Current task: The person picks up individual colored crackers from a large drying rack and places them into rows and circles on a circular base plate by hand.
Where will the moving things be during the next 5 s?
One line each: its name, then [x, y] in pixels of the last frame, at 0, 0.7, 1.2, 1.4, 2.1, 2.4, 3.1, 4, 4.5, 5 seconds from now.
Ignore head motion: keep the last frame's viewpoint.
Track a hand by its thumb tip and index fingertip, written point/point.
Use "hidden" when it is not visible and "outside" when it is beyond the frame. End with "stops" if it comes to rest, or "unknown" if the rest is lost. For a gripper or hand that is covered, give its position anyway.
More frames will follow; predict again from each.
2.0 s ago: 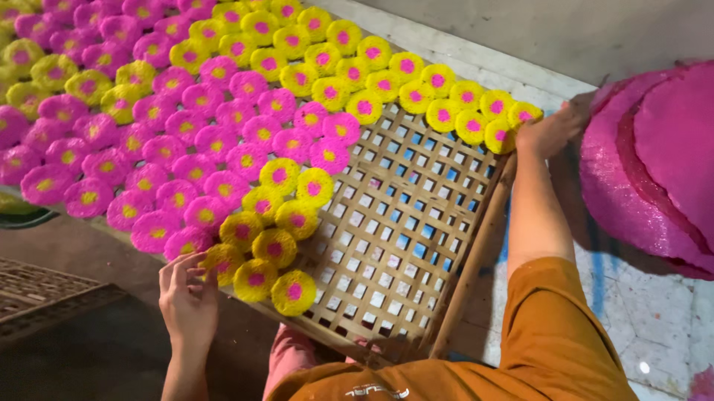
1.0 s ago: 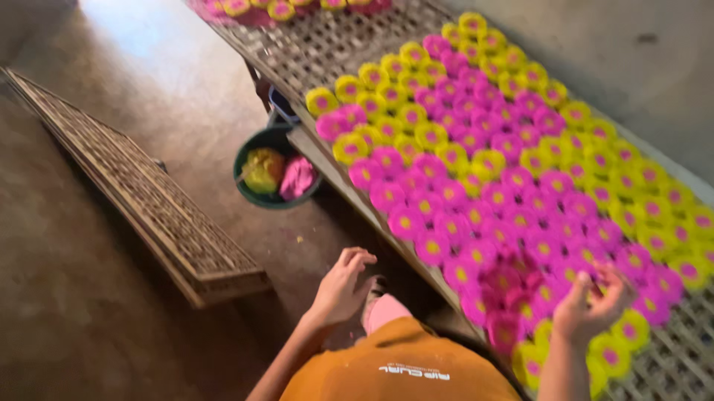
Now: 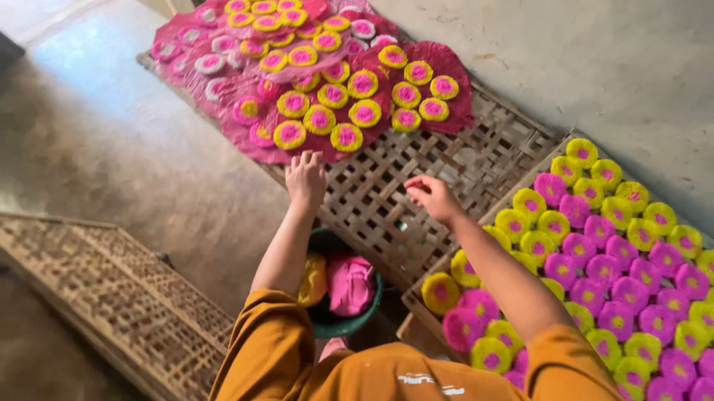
dark red sheet of yellow crackers: [329, 109] [342, 122] [381, 181] [374, 174] outside outside stops
round pink sheet for pink crackers: [248, 131] [248, 131] [248, 131] [248, 131] [248, 131] [248, 131] [248, 131] [248, 131] [362, 112] [362, 138]
left hand: [323, 168]/[321, 154] [329, 162]/[327, 157] [328, 182]/[319, 162] [322, 177]/[322, 154] [702, 235]/outside [581, 196]/[594, 187] [388, 170]/[387, 158] [378, 150]/[372, 142] [380, 156]/[376, 141] [324, 108]/[315, 99]
right hand: [411, 190]/[407, 188] [391, 132]/[394, 135] [437, 164]/[441, 165] [435, 161]/[441, 159] outside outside [425, 141]/[426, 130] [414, 154]/[416, 144] [423, 163]/[427, 149] [396, 171]/[408, 163]

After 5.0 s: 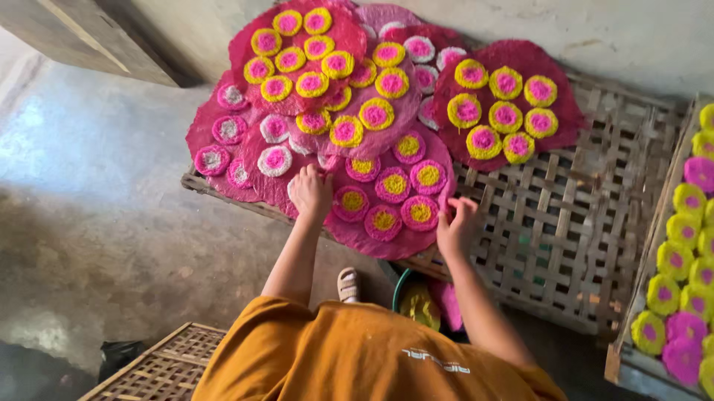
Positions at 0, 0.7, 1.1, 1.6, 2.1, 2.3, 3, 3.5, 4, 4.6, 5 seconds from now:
round pink sheet for pink crackers: [387, 195] [334, 175] [305, 167] [299, 168] [472, 323] outside outside outside outside outside outside
round pink sheet for white crackers: [279, 167] [264, 152] [252, 145] [246, 119] [416, 201] [601, 276] outside outside outside stops
pink cracker with yellow center: [428, 176] [383, 147] [341, 151] [334, 141] [558, 296] outside outside outside outside outside outside
pink cracker with yellow center: [421, 212] [382, 194] [340, 188] [335, 178] [542, 338] outside outside outside outside outside outside
pink cracker with yellow center: [408, 146] [353, 125] [317, 127] [309, 123] [508, 268] [711, 378] outside outside outside outside outside
pink cracker with yellow center: [394, 184] [346, 169] [311, 167] [305, 163] [497, 322] outside outside outside outside outside outside
pink cracker with yellow center: hidden [315, 115] [282, 121] [278, 114] [467, 238] [671, 340] outside outside outside outside outside
pink cracker with yellow center: [351, 202] [293, 189] [273, 192] [268, 183] [451, 346] outside outside outside outside outside outside
pink cracker with yellow center: [383, 222] [336, 213] [306, 205] [301, 203] [505, 387] outside outside outside outside outside outside
pink cracker with yellow center: [363, 165] [305, 141] [276, 154] [273, 143] [461, 277] [646, 377] outside outside outside outside outside
left hand: [330, 178]/[315, 172] [261, 148]/[260, 132] [248, 168]/[230, 161] [241, 141]/[239, 145] [398, 254]/[406, 229] [565, 321]/[575, 296] outside outside outside outside outside
right hand: [439, 212]/[450, 200] [415, 184]/[406, 156] [346, 191]/[361, 170] [356, 169]/[355, 158] [574, 308]/[559, 292] outside outside outside outside outside outside

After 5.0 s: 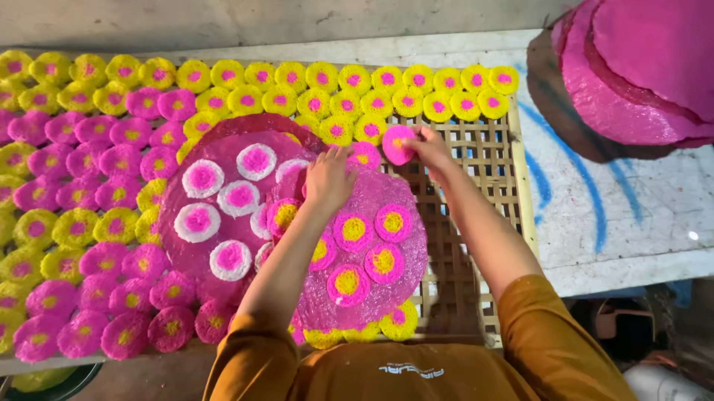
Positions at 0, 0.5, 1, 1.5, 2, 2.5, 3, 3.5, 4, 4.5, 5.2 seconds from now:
pink cracker with yellow center: [398, 144] [396, 120] stops
pink cracker with yellow center: [393, 223] [393, 223] [425, 209] [428, 182] [443, 184] [441, 182] [438, 133] [430, 135] [431, 125] stops
pink cracker with yellow center: [320, 189] [320, 189] [320, 189] [320, 189] [320, 189] [320, 193] [339, 173] [369, 167] [445, 158] [456, 129] [463, 126]
pink cracker with yellow center: [354, 229] [354, 229] [354, 229] [354, 229] [354, 229] [354, 229] [354, 229] [354, 229] [354, 229] [349, 222] [420, 201]
left hand: [355, 173]/[350, 153] [379, 219]/[373, 202] [417, 184]/[413, 173] [340, 173]/[336, 156] [292, 201]/[291, 189] [306, 193]/[302, 187] [329, 171]/[328, 167] [365, 164]/[360, 154] [436, 157]/[435, 149] [352, 197]/[349, 174] [419, 223]/[403, 194]
right hand: [407, 140]/[405, 137] [398, 121]/[406, 105] [440, 186]/[429, 186] [429, 201]/[426, 169] [444, 164]/[440, 153] [452, 179]/[447, 173] [443, 132]/[444, 123] [434, 137]/[445, 117] [459, 147]/[456, 140] [462, 123]/[470, 111] [414, 193]/[407, 192]

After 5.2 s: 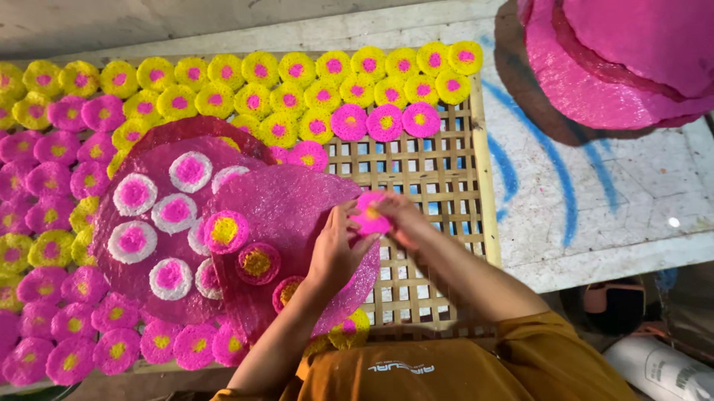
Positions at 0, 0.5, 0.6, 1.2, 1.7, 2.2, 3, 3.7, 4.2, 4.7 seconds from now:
round pink sheet for pink crackers: [292, 247] [292, 247] [292, 247] [289, 264] [281, 266] [250, 253] stops
pink cracker with yellow center: [373, 213] [454, 115] [452, 115] [435, 125] stops
pink cracker with yellow center: [224, 231] [224, 231] [224, 231] [222, 243] [265, 233] [330, 163] [323, 177] stops
pink cracker with yellow center: [289, 293] [289, 293] [289, 293] [289, 293] [289, 293] [315, 279] [349, 261] [378, 152] stops
pink cracker with yellow center: [329, 283] [329, 283] [329, 283] [329, 283] [329, 283] [329, 283] [329, 283] [265, 297] [385, 201] [411, 145]
pink cracker with yellow center: [258, 263] [258, 263] [258, 263] [258, 263] [258, 263] [258, 263] [258, 263] [258, 263] [258, 263] [221, 263]
left hand: [372, 238]/[353, 209] [215, 241]/[189, 233] [215, 247]/[201, 239] [239, 228]/[228, 221] [232, 280]/[223, 247] [276, 268]/[264, 247] [329, 246]/[329, 235] [260, 297]/[257, 294] [279, 259]/[270, 241] [217, 267]/[201, 258]
right hand: [372, 200]/[366, 198] [452, 115]/[459, 100] [452, 116]/[459, 100] [270, 235]/[263, 214] [300, 214]/[301, 198] [349, 152]/[353, 138] [355, 244]/[347, 236] [375, 153]/[382, 132] [394, 200]/[392, 190] [417, 147]/[422, 127]

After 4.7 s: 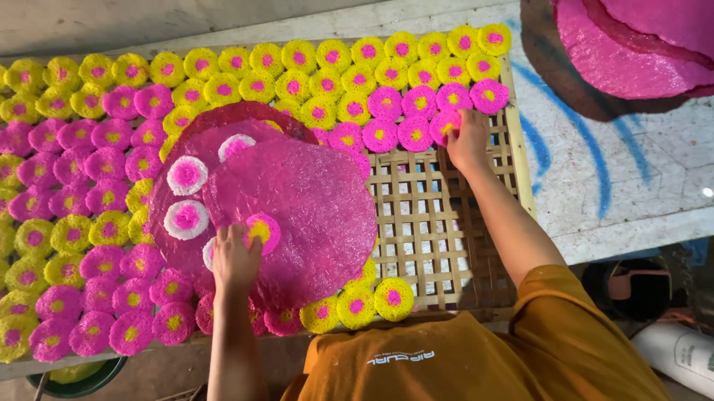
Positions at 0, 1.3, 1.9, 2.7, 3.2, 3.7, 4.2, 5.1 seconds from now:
round pink sheet for pink crackers: [292, 223] [293, 222] [465, 64] [566, 63] stops
pink cracker with yellow center: [446, 127] [422, 131] stops
pink cracker with yellow center: [261, 233] [486, 127] [472, 128] [451, 130] stops
white cracker with pink center: hidden hidden [272, 216] [272, 216] [285, 212] [367, 167] [355, 171] [348, 168]
white cracker with pink center: [256, 168] [256, 168] [256, 168] [256, 168] [256, 168] [256, 168] [254, 168] [346, 201]
left hand: [256, 238]/[240, 229] [239, 219]/[218, 194] [281, 234]/[250, 211] [252, 211]/[233, 196] [289, 221]/[283, 204] [255, 166]/[239, 144] [261, 165]/[253, 165] [230, 242]/[218, 237]
right hand: [451, 130]/[458, 110] [487, 129]/[505, 102] outside [595, 81]/[620, 61] [332, 210]/[322, 210] [375, 161]/[372, 150] [362, 171]/[371, 146] [356, 204]/[359, 179]

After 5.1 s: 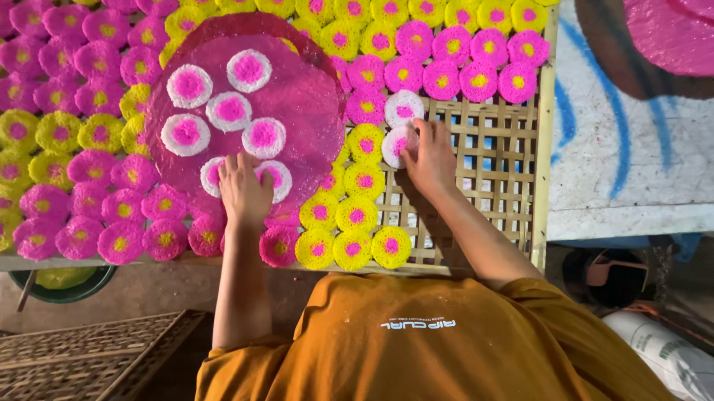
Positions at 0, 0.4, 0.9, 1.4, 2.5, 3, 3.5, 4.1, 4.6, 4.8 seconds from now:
white cracker with pink center: [272, 180] [319, 184] [392, 190] [408, 185] stops
white cracker with pink center: [263, 137] [263, 137] [263, 137] [263, 137] [329, 170] [398, 253] [395, 255] [403, 253] stops
white cracker with pink center: [249, 70] [249, 70] [249, 70] [249, 70] [249, 70] [249, 70] [249, 70] [324, 62] [452, 116] [449, 114]
yellow cracker with pink center: [392, 246] [392, 246] [392, 246] [385, 250] [402, 221] stops
left hand: [265, 171]/[253, 163] [331, 210]/[322, 190] [317, 172]/[310, 155] [253, 140]/[230, 125] [331, 184]/[326, 168] [368, 223]/[360, 199] [257, 103]/[240, 85] [332, 83]/[322, 64] [345, 102]/[334, 84] [254, 105]/[237, 93]
right hand: [405, 151]/[416, 124] [368, 197]/[354, 198] [396, 194]/[397, 177] [391, 244]/[391, 225] [409, 215]/[414, 196] [405, 255]/[405, 237] [408, 248]/[420, 224] [406, 146]/[402, 134] [468, 109]/[466, 99] [455, 112]/[460, 99]

